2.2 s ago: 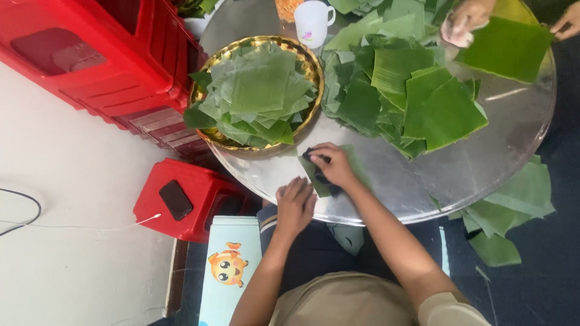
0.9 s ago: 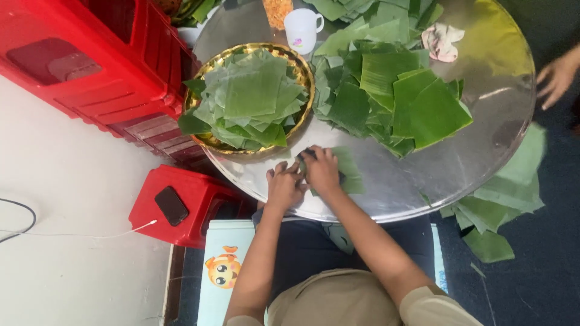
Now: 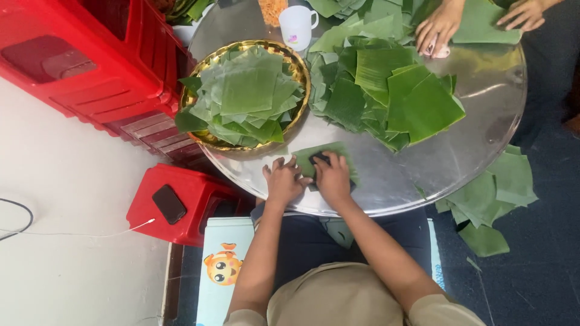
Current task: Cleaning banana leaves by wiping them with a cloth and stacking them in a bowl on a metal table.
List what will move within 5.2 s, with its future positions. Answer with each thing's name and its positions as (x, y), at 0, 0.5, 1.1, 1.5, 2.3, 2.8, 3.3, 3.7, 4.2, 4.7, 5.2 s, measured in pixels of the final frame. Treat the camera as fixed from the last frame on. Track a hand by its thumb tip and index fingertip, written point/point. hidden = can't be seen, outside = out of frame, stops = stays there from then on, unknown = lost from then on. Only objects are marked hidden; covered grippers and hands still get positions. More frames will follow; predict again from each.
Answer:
dark blue cloth: (320, 163) (306, 158) (307, 158) (318, 155) (366, 196) (371, 190) (372, 187) (372, 186) (345, 185) (340, 180) (338, 180)
small squarish banana leaf piece: (324, 164) (333, 165) (330, 163) (324, 167) (329, 168) (316, 149) (230, 82) stops
tapered dark banana leaf piece: (344, 102) (344, 102) (344, 102) (344, 102) (344, 102) (344, 102) (344, 102) (347, 120) (327, 186) (331, 185) (322, 187)
left hand: (310, 181)/(304, 173) (304, 183)/(303, 178) (306, 183)/(303, 175) (309, 184)/(302, 173) (311, 162)/(304, 151) (285, 142)/(296, 136) (327, 138)/(335, 108) (336, 144)/(339, 140) (318, 206)/(320, 203) (327, 184)/(324, 161) (320, 180)/(321, 169)
right hand: (316, 165)/(315, 158) (303, 164)/(300, 160) (305, 166)/(300, 162) (313, 162)/(310, 154) (365, 202)/(361, 200) (370, 194)/(365, 192) (369, 192)/(366, 189) (370, 192)/(366, 188) (336, 179)/(331, 177) (334, 179)/(332, 176) (330, 181)/(328, 180)

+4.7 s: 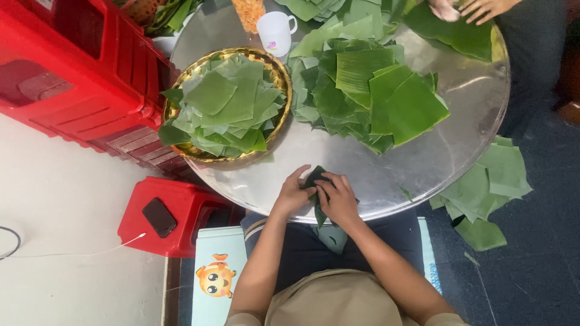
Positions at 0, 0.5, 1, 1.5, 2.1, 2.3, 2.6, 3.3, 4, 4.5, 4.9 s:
dark blue cloth: (324, 187) (322, 187) (321, 188) (323, 190) (325, 189) (325, 197) (322, 196) (297, 176) (285, 174) (334, 244) (285, 174)
tapered dark banana leaf piece: (317, 192) (308, 195) (306, 195) (308, 204) (306, 207) (306, 207) (304, 205) (296, 192) (306, 195) (307, 185) (313, 188)
left hand: (314, 191)/(310, 167) (306, 187)/(307, 175) (298, 170)/(302, 156) (312, 185)/(321, 170) (321, 191)/(319, 189) (309, 190)/(318, 185) (302, 191)/(306, 167) (296, 199)/(278, 167) (269, 174)/(281, 165) (287, 184)/(279, 163) (283, 184)/(279, 163)
right hand: (319, 186)/(316, 183) (314, 189)/(313, 188) (313, 194)/(311, 191) (312, 195)/(313, 194) (313, 197)/(314, 195) (315, 201)/(314, 200) (315, 202)/(314, 200) (293, 174)/(291, 170) (292, 178)/(284, 178) (313, 233)/(316, 244) (289, 186)/(282, 174)

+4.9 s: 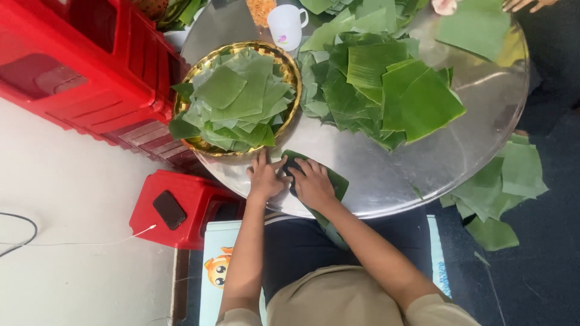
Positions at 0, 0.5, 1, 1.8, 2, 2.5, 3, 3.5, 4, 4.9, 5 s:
dark blue cloth: (293, 169) (345, 184) (343, 179) (316, 179) (319, 177) (427, 198) (379, 204) (309, 181) (313, 178) (314, 173) (327, 170)
tapered dark banana leaf piece: (321, 184) (316, 184) (311, 178) (303, 174) (303, 175) (345, 162) (330, 180) (346, 177) (348, 177) (350, 178) (343, 179)
left hand: (291, 180)/(287, 159) (296, 176)/(295, 157) (325, 230)/(328, 199) (326, 227)/(330, 206) (330, 218)/(330, 203) (335, 164)/(337, 161) (294, 195)/(290, 188) (293, 201)/(295, 191) (292, 199)/(294, 193) (304, 190)/(306, 179) (305, 190)/(307, 179)
right hand: (297, 181)/(290, 170) (349, 193)/(343, 185) (350, 187)/(336, 179) (319, 194)/(301, 186) (325, 193)/(304, 184) (421, 183)/(419, 165) (385, 196)/(374, 176) (314, 188)/(302, 189) (320, 188)/(306, 185) (323, 185)/(308, 175) (332, 181)/(318, 168)

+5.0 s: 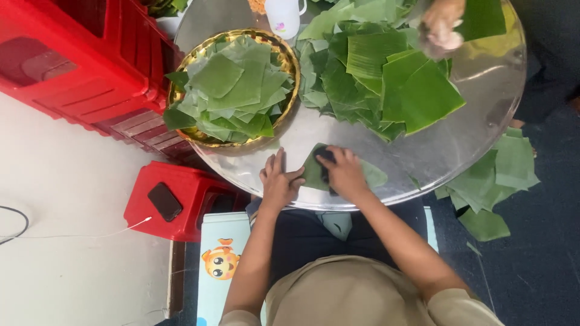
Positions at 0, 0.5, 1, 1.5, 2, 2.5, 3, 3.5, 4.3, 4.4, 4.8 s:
dark blue cloth: (326, 161) (368, 165) (325, 158) (336, 155) (319, 190) (319, 175) (367, 173) (396, 154) stops
tapered dark banana leaf piece: (343, 170) (335, 168) (340, 170) (328, 169) (342, 166) (347, 166) (334, 169) (342, 165) (210, 72) stops
long curved banana leaf piece: (345, 88) (345, 88) (345, 88) (345, 88) (345, 88) (345, 88) (345, 88) (345, 88) (344, 84) (344, 84) (341, 121)
left hand: (304, 181)/(305, 170) (299, 181)/(305, 170) (298, 181)/(305, 170) (297, 180)/(304, 169) (298, 180)/(305, 169) (299, 181)/(305, 170) (309, 177)/(306, 170) (312, 160)/(310, 160) (344, 122)/(342, 114) (343, 121)/(342, 117) (325, 153)/(328, 150)
right hand: (331, 172)/(317, 159) (372, 166)/(369, 169) (323, 167)/(320, 158) (335, 161)/(331, 154) (314, 191)/(310, 192) (315, 183)/(310, 177) (365, 177)/(363, 171) (396, 157)/(396, 151) stops

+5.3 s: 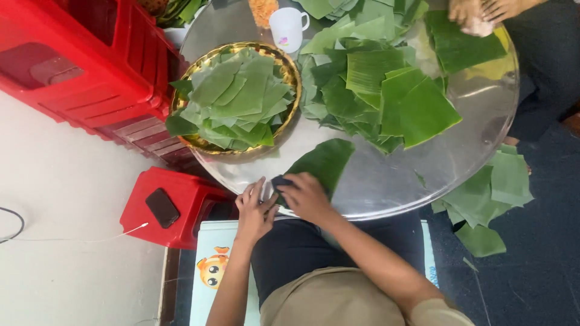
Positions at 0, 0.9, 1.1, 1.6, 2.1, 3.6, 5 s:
dark blue cloth: (283, 187) (340, 136) (311, 175) (367, 148) (395, 173) (302, 206) (339, 149)
long curved banana leaf piece: (322, 167) (308, 180) (304, 175) (312, 176) (335, 174) (316, 173) (308, 183)
left hand: (278, 206)/(277, 196) (285, 202)/(273, 191) (331, 230)/(320, 203) (320, 217)/(316, 212) (295, 151)/(295, 150) (281, 186)/(277, 170) (280, 187)/(278, 169)
right hand: (283, 191)/(278, 188) (341, 140)/(336, 133) (309, 181)/(304, 176) (367, 151)/(363, 145) (392, 163)/(391, 157) (298, 194)/(288, 201) (337, 152)/(336, 146)

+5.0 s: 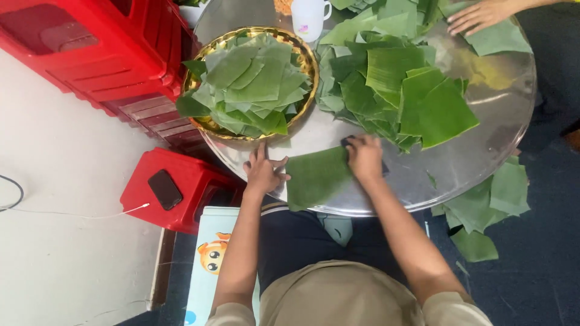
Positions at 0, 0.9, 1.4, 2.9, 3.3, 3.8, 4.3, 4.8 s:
dark blue cloth: (352, 145) (322, 155) (295, 168) (392, 175) (394, 177) (348, 176) (328, 144) (319, 165)
long curved banana leaf piece: (319, 177) (323, 174) (331, 168) (256, 68) stops
angular dark banana leaf piece: (361, 93) (361, 93) (361, 93) (361, 93) (363, 97) (336, 159) stops
left hand: (290, 178)/(289, 160) (291, 178)/(289, 160) (284, 175)/(290, 160) (311, 96)/(310, 89) (354, 115)/(356, 116) (316, 199)/(313, 188) (314, 200)/(312, 189) (312, 197)/(311, 189)
right hand: (349, 147)/(348, 141) (317, 170)/(311, 160) (290, 185)/(285, 169) (386, 177)/(390, 165) (387, 176)/(391, 165) (338, 179)/(340, 166) (321, 151)/(321, 139) (313, 173)/(310, 162)

